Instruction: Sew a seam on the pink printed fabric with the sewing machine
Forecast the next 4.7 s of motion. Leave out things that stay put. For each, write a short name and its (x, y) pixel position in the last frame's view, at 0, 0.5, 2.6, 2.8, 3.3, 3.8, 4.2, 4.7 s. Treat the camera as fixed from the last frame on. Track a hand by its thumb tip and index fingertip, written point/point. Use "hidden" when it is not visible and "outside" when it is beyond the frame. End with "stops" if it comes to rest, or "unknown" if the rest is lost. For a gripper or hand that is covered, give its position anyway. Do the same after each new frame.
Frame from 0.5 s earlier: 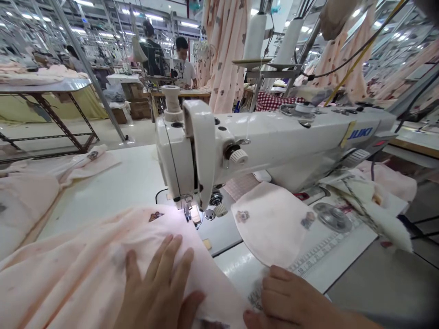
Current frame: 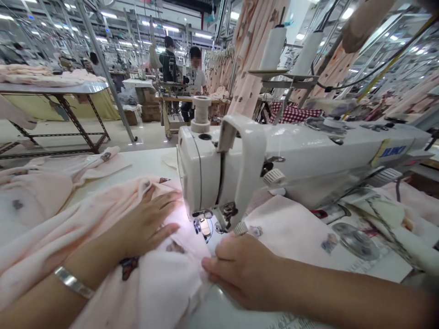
pink printed fleece garment: (117, 251) (98, 246) outside hidden hidden outside (99, 305) (109, 291)
right hand: (213, 275)/(207, 267) (211, 275)/(216, 273) outside outside (276, 306)/(254, 319) outside outside outside

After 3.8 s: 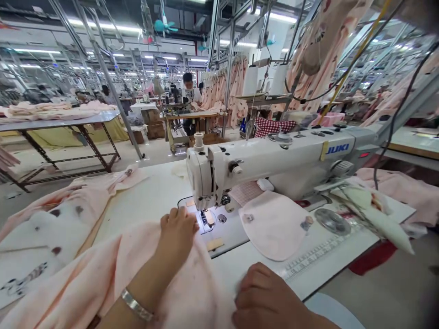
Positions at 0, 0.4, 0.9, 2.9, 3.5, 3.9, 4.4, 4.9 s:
pink printed fleece garment: (130, 279) (147, 258) (151, 251) (182, 234) (152, 245) (145, 226) (138, 219) (135, 276)
left hand: (191, 219)/(193, 222) (207, 250)/(209, 228) (209, 244)/(211, 225) unknown
right hand: (244, 327)/(237, 324) (255, 312)/(245, 311) (250, 301)/(243, 302) (265, 311)/(245, 295) (248, 285)/(238, 286) (216, 236)/(216, 236) (214, 236)/(210, 234) outside

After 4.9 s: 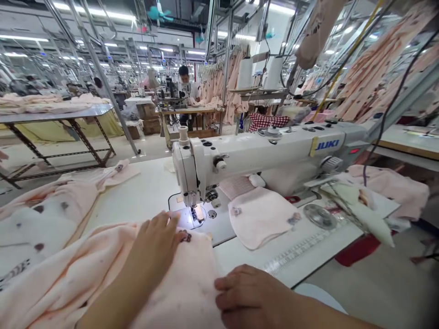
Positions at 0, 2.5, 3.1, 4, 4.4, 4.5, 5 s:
pink printed fleece garment: (117, 274) (107, 299) (111, 297) (113, 296) (114, 294) (114, 295) (117, 291)
black thread snips: hidden (305, 259) (239, 235) (209, 253) (212, 255) (213, 256) (231, 230)
left hand: (182, 237)/(183, 222) (185, 250)/(192, 248) (199, 260)/(188, 243) (198, 261)/(189, 245) (198, 266)/(189, 247) (200, 267)/(190, 247) (201, 257)/(195, 250)
right hand: outside/(224, 326) (311, 269)/(290, 254) (235, 241)/(226, 226) (212, 258)/(217, 253) (214, 264)/(212, 260) (214, 264)/(212, 261) (238, 210)/(231, 203)

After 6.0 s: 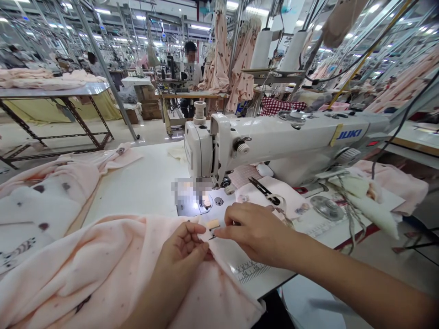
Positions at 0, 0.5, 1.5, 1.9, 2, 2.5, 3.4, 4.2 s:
pink printed fleece garment: (130, 274) (131, 274) (122, 274) (126, 273) (126, 272) (107, 273) (128, 284) (138, 271)
pointed sewing awl: (215, 237) (223, 240) (273, 212) (240, 247) (246, 247) (236, 250) (218, 256) hidden
left hand: (211, 240)/(203, 232) (211, 241)/(204, 234) (218, 254)/(208, 257) (217, 260)/(207, 272) (214, 263)/(207, 276) (206, 271)/(196, 285) (208, 224)/(187, 243) (204, 226)/(199, 234)
right hand: (231, 229)/(216, 234) (222, 242)/(213, 242) (258, 206)/(258, 215) (223, 262)/(225, 267) (227, 260)/(235, 265) (250, 218)/(246, 224) (233, 252)/(214, 254) outside

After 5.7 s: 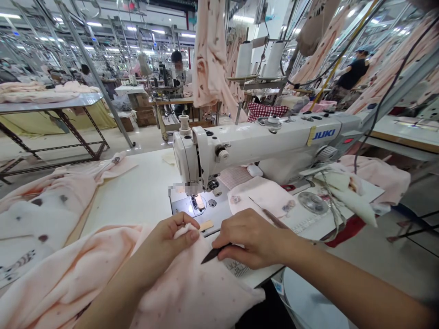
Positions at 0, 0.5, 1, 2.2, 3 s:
pink printed fleece garment: (130, 279) (129, 276) (124, 281) (145, 245) (149, 229)
black thread snips: (216, 252) (249, 185) stops
left hand: (201, 227)/(196, 231) (191, 232)/(190, 236) unknown
right hand: (219, 260)/(215, 251) (233, 258)/(230, 230) (205, 317)/outside (225, 265)/(222, 263) (223, 254)/(218, 252)

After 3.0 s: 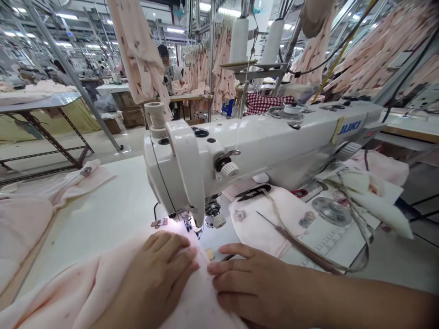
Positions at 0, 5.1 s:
pink printed fleece garment: (117, 283) outside
right hand: (230, 311)/(223, 302) outside

